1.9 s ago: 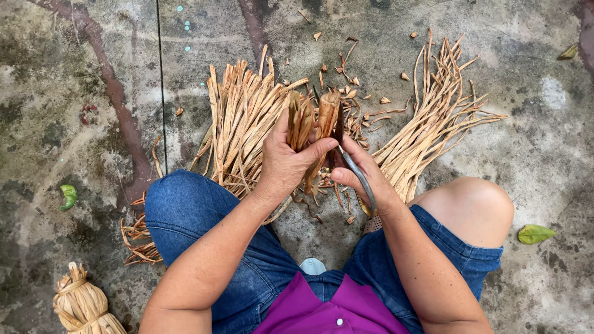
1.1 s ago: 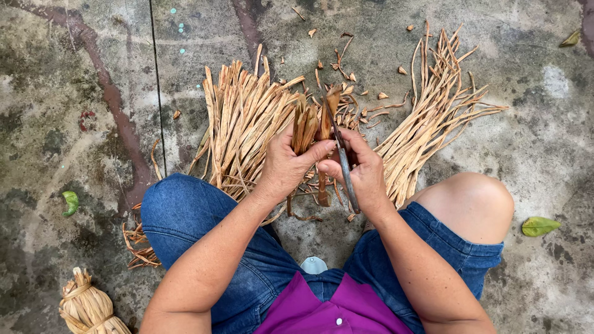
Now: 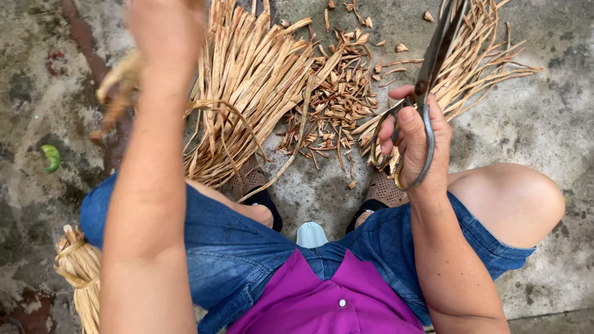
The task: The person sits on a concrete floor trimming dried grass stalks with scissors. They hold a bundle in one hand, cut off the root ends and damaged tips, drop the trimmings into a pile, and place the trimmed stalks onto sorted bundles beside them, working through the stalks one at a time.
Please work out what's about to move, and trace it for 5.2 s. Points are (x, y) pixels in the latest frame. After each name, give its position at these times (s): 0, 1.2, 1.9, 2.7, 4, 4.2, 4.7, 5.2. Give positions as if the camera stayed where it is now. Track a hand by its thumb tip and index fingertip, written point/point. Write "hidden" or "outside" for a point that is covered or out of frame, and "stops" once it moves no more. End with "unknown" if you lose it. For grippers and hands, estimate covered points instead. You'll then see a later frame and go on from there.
metal scissors: (421, 91) (424, 78) (406, 113) (455, 101) (461, 81) (484, 74) (426, 104) (481, 102)
bunch of dried stalks: hidden (353, 55) (356, 119) (153, 51) (327, 89) (356, 106) (335, 125) (355, 135)
right hand: (405, 107)/(396, 95) (388, 98)/(422, 65) (374, 143)/(412, 102) (423, 124)/(430, 100) (427, 95)/(441, 79) (437, 91)/(458, 72) (381, 129)/(411, 96) (412, 139)/(450, 93)

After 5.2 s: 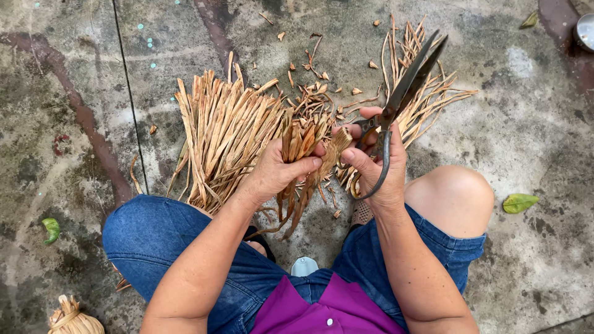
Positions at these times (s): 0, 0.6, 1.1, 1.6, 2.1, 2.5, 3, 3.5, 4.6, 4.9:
metal scissors: (387, 115) (372, 126) (324, 142) (331, 134) (342, 131) (325, 129) (337, 153) (390, 132) (303, 190) (347, 134)
bunch of dried stalks: (302, 158) (308, 155) (286, 143) (289, 143) (302, 149) (297, 134) (314, 135) (364, 148) (215, 139) (224, 135)
left hand: (319, 160)/(320, 151) (325, 153)/(326, 143) (304, 133)/(300, 126) (308, 138)/(308, 125) (317, 144)/(319, 132) (308, 124)/(310, 113) (304, 117)/(302, 104) (283, 124)/(313, 125) (211, 84)/(224, 67) (243, 115)/(260, 102)
right hand: (343, 152)/(366, 113) (335, 153)/(357, 117) (302, 174)/(325, 127) (312, 162)/(323, 134) (317, 152)/(330, 124) (297, 164)/(312, 127) (306, 157)/(316, 139) (342, 164)/(357, 131) (325, 206)/(303, 179) (341, 169)/(341, 132)

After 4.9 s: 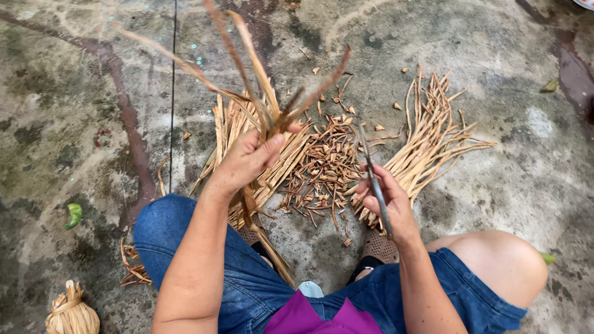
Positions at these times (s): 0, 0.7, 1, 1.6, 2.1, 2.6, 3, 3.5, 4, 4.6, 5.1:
metal scissors: (370, 169) (352, 181) (351, 183) (359, 181) (387, 169) (383, 172) (372, 169) (370, 170) (308, 191) (299, 213) (397, 166)
bunch of dried stalks: (260, 153) (282, 161) (287, 164) (295, 173) (292, 176) (291, 185) (288, 185) (264, 189) (256, 197) (280, 168) (364, 175)
left hand: (281, 138)/(296, 128) (305, 162)/(315, 155) (308, 165)/(299, 171) (310, 179)/(299, 182) (301, 185)/(302, 178) (295, 197)/(309, 181) (296, 195)/(308, 180) (277, 200)/(295, 187) (262, 211)/(281, 201) (288, 159)/(303, 150) (361, 237)/(354, 187)
right hand: (361, 200)/(364, 166) (339, 211)/(353, 171) (337, 209)/(350, 175) (343, 208)/(352, 176) (372, 189)/(373, 168) (372, 190)/(372, 174) (369, 186)/(361, 170) (359, 180)/(353, 175) (323, 201)/(296, 196) (277, 234)/(288, 199) (364, 158)/(377, 138)

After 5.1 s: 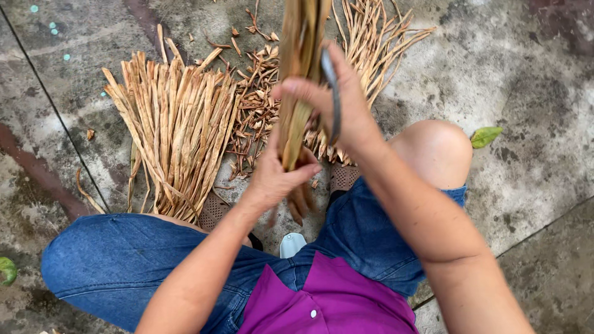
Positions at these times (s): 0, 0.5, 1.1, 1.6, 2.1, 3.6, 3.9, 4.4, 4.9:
metal scissors: (329, 79) (435, 28) outside outside (452, 28) (249, 62) (252, 68) (274, 57) (269, 88)
bunch of dried stalks: (299, 102) (371, 58) (361, 74) hidden hidden hidden hidden hidden hidden
bunch of dried stalks: hidden hidden hidden hidden (157, 143) (190, 69) (246, 86) (267, 80) (255, 100)
left hand: (317, 170)/(295, 118) (368, 94)/(356, 78) (354, 131)/(336, 103) (312, 120)/(296, 103) (171, 144)/(139, 151) (204, 101)/(195, 90) (264, 131)/(245, 113) (219, 90)/(256, 99) (211, 93)/(200, 55)

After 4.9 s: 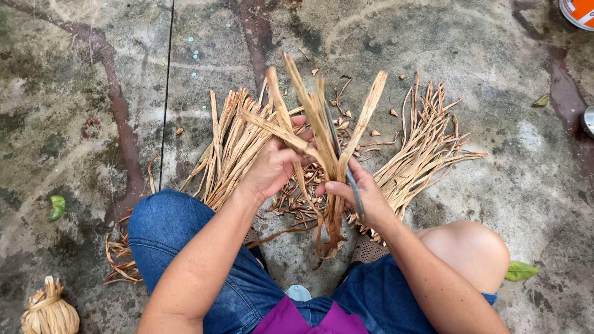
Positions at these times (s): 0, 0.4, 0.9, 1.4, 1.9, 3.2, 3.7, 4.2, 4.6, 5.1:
metal scissors: (343, 162) (319, 179) (367, 152) (383, 145) (389, 139) (367, 144) (380, 133) (378, 137) (385, 139) (372, 146)
bunch of dried stalks: (329, 167) (308, 161) (280, 139) (309, 169) (317, 172) (303, 157) (320, 169) (315, 169) (314, 171) (308, 166)
left hand: (302, 151)/(303, 122) (325, 164)/(316, 138) (292, 137)/(298, 124) (328, 178)/(333, 172) (336, 186)/(336, 172) (320, 161)/(324, 153) (337, 173)/(337, 164) (339, 180)/(339, 174) (339, 181)/(337, 168) (331, 171)/(331, 165)
right hand: (327, 187)/(325, 162) (306, 200)/(315, 166) (350, 170)/(355, 152) (359, 160)/(377, 138) (362, 160)/(378, 134) (344, 165)/(355, 141) (352, 158)/(366, 132) (347, 165)/(361, 136) (353, 161)/(365, 136) (345, 166)/(357, 139)

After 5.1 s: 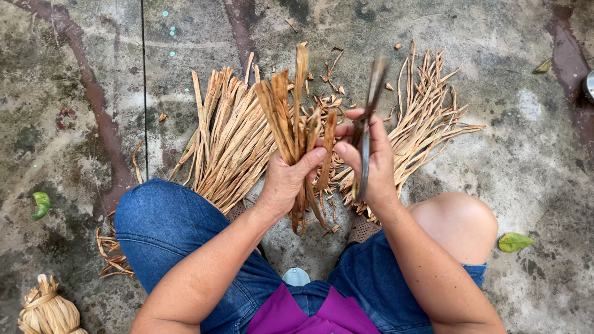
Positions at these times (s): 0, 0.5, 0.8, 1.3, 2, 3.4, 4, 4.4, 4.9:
metal scissors: (365, 123) (332, 140) (331, 143) (362, 141) (366, 128) (323, 142) (324, 148) (345, 139) (350, 140)
bunch of dried stalks: (298, 148) (287, 141) (289, 143) (308, 153) (316, 154) (288, 141) (287, 144) (288, 145) (311, 155)
left hand: (322, 153)/(322, 146) (311, 143)/(311, 136) (311, 142)/(311, 137) (326, 154)/(321, 128) (328, 160)/(322, 122) (308, 142)/(307, 132) (304, 142)/(304, 135) (306, 145)/(308, 136) (329, 164)/(330, 135)
right hand: (336, 146)/(349, 117) (313, 168)/(333, 130) (315, 165)/(326, 137) (330, 156)/(346, 132) (337, 148)/(351, 125) (302, 173)/(323, 135) (306, 169)/(320, 140) (320, 157)/(331, 138) (322, 158)/(340, 130)

